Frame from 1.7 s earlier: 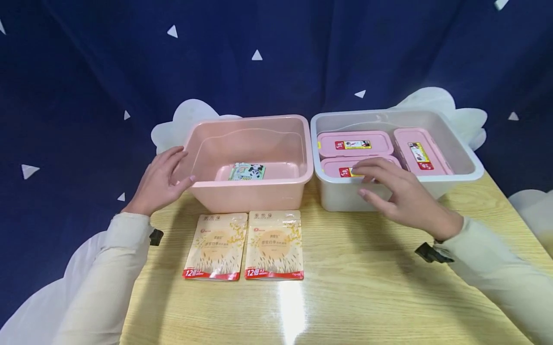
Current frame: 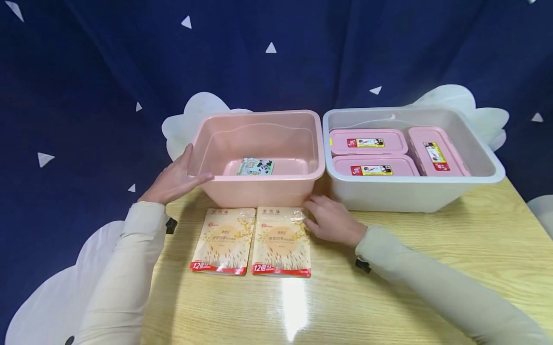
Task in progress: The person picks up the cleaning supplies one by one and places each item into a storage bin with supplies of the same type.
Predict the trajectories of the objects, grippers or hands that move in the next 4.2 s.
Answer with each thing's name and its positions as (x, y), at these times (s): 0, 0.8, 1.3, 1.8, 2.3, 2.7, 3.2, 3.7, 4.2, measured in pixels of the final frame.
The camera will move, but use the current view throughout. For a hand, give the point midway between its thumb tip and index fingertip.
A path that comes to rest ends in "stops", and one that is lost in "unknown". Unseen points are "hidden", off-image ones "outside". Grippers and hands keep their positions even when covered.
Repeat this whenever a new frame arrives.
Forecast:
beige pouch with red stripe: (282, 241) (280, 241) (281, 245) (279, 245) (277, 245) (277, 244) (280, 232) (285, 222) hidden
right hand: (306, 212) (308, 214) (298, 217) (289, 213) (285, 213) (284, 214) (284, 214) (291, 195) unknown

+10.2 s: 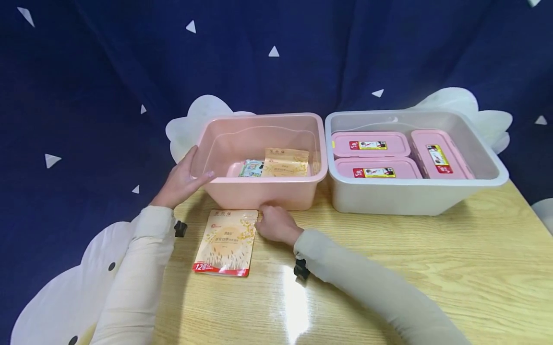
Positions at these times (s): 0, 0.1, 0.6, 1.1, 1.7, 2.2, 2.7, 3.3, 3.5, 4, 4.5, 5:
beige pouch with red stripe: (226, 242) (226, 242) (226, 242) (225, 244) (225, 246) (227, 249) (228, 246) (247, 225) (255, 219) (255, 221) (261, 226) (276, 178)
right hand: (261, 220) (260, 221) (255, 218) (254, 218) (245, 220) (241, 221) (239, 215) (246, 207) (256, 205) (256, 204) (257, 199) (274, 145)

